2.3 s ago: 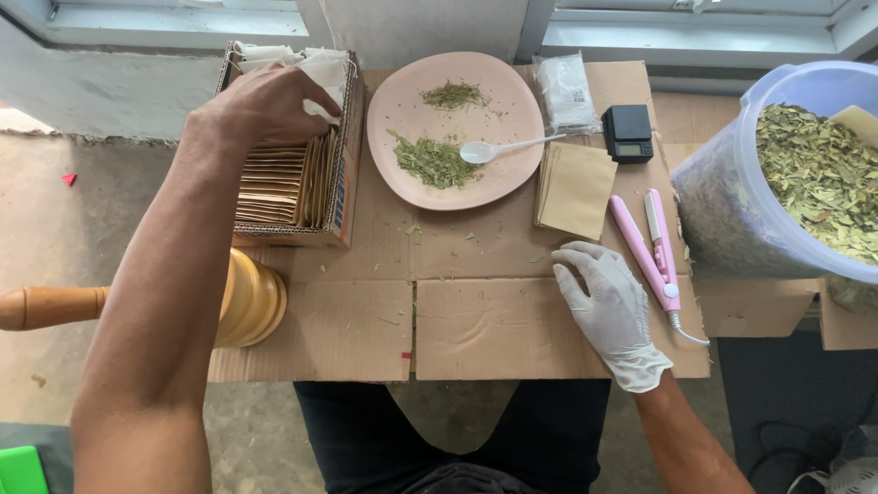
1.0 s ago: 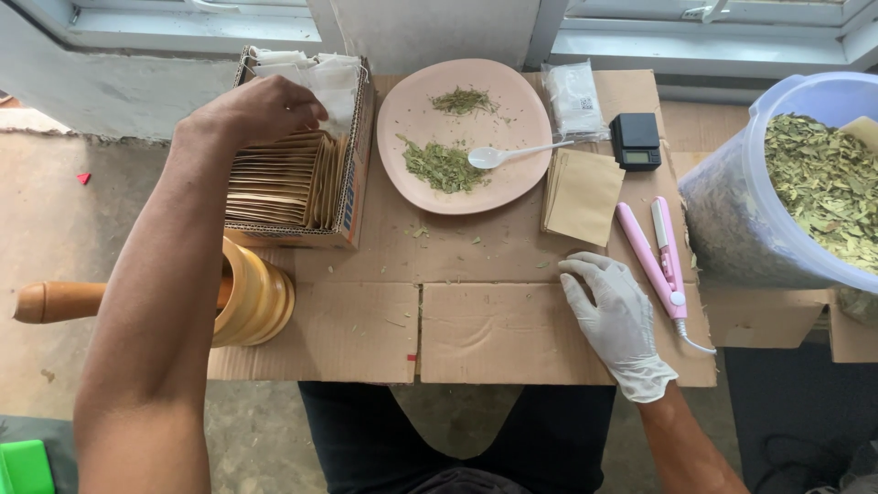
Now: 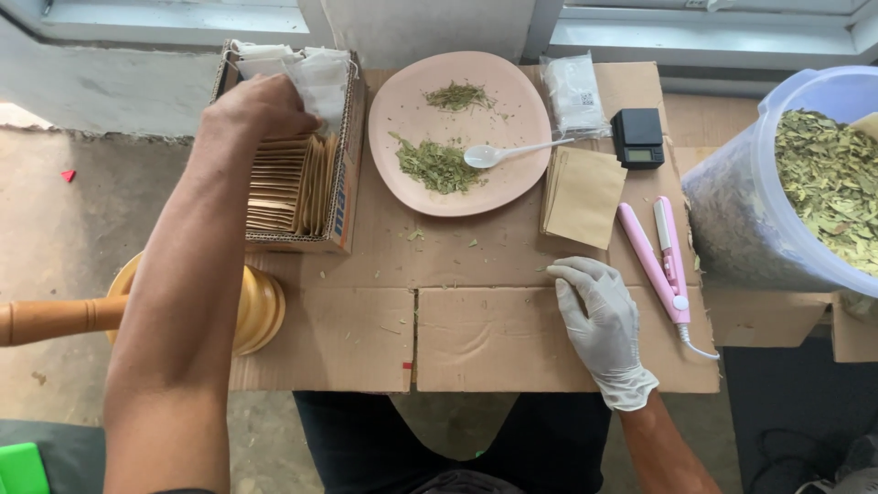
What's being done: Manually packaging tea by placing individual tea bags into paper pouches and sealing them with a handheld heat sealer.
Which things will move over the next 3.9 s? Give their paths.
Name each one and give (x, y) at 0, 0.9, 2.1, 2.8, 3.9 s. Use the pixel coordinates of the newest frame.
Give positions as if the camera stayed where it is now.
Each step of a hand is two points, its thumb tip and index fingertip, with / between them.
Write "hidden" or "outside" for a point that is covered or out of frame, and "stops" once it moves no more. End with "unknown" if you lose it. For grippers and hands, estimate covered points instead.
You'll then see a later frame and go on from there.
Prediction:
white tea bag with string: hidden (321, 105) (317, 86) (378, 59) (531, 236)
left hand: (320, 126)/(294, 135) (316, 120)/(306, 116) (301, 85)/(295, 89) (347, 68)/(347, 66) (537, 275)/(510, 244)
right hand: (561, 281)/(551, 270) (562, 281)/(550, 271) (562, 283)/(550, 273) (565, 278)/(557, 268) (552, 239)/(549, 228)

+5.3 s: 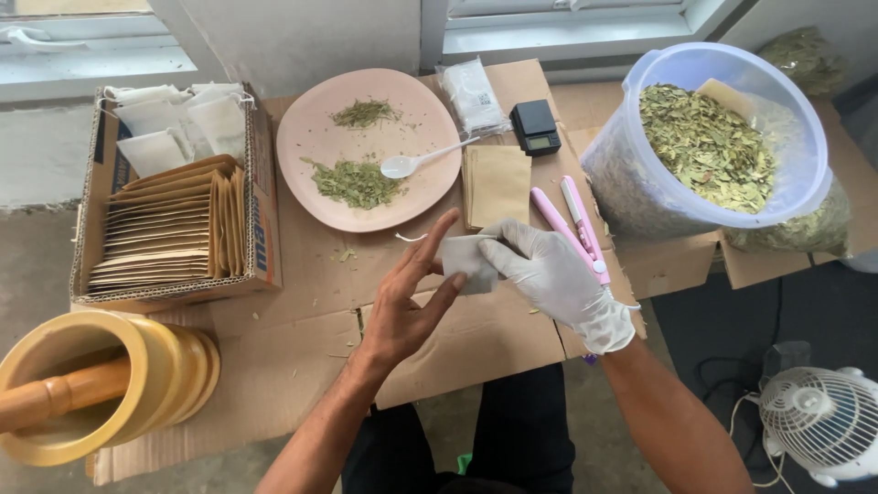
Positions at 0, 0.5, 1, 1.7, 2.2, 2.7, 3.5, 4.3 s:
white tea bag with string: (468, 262) (444, 239) (431, 241) (456, 272) (461, 286) (463, 286) (457, 285) (461, 294)
pink handheld heat sealer: (576, 233) (576, 233) (581, 227) (503, 266) (487, 267) (489, 266) (487, 268) (497, 279)
left hand: (460, 277)/(447, 215) (435, 251)/(422, 186) (426, 254)/(410, 185) (447, 285)/(448, 216) (448, 289)/(454, 222) (450, 288)/(455, 222) (461, 294)/(449, 212) (453, 296)/(450, 223)
right hand: (482, 251)/(477, 250) (548, 231)/(568, 186) (572, 252)/(597, 223) (501, 298)/(506, 247) (486, 291)/(489, 253) (484, 287)/(485, 258) (484, 292)/(481, 263) (489, 299)/(486, 270)

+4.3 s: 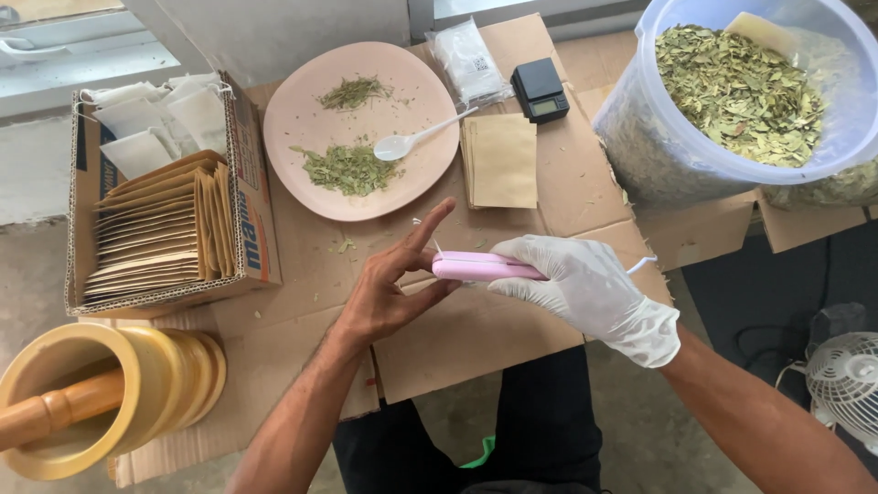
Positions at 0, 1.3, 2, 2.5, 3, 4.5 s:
left hand: (456, 285)/(445, 207) (458, 285)/(439, 200) (459, 283)/(438, 198) (458, 284)/(441, 200) (456, 284)/(439, 197) (456, 276)/(428, 191)

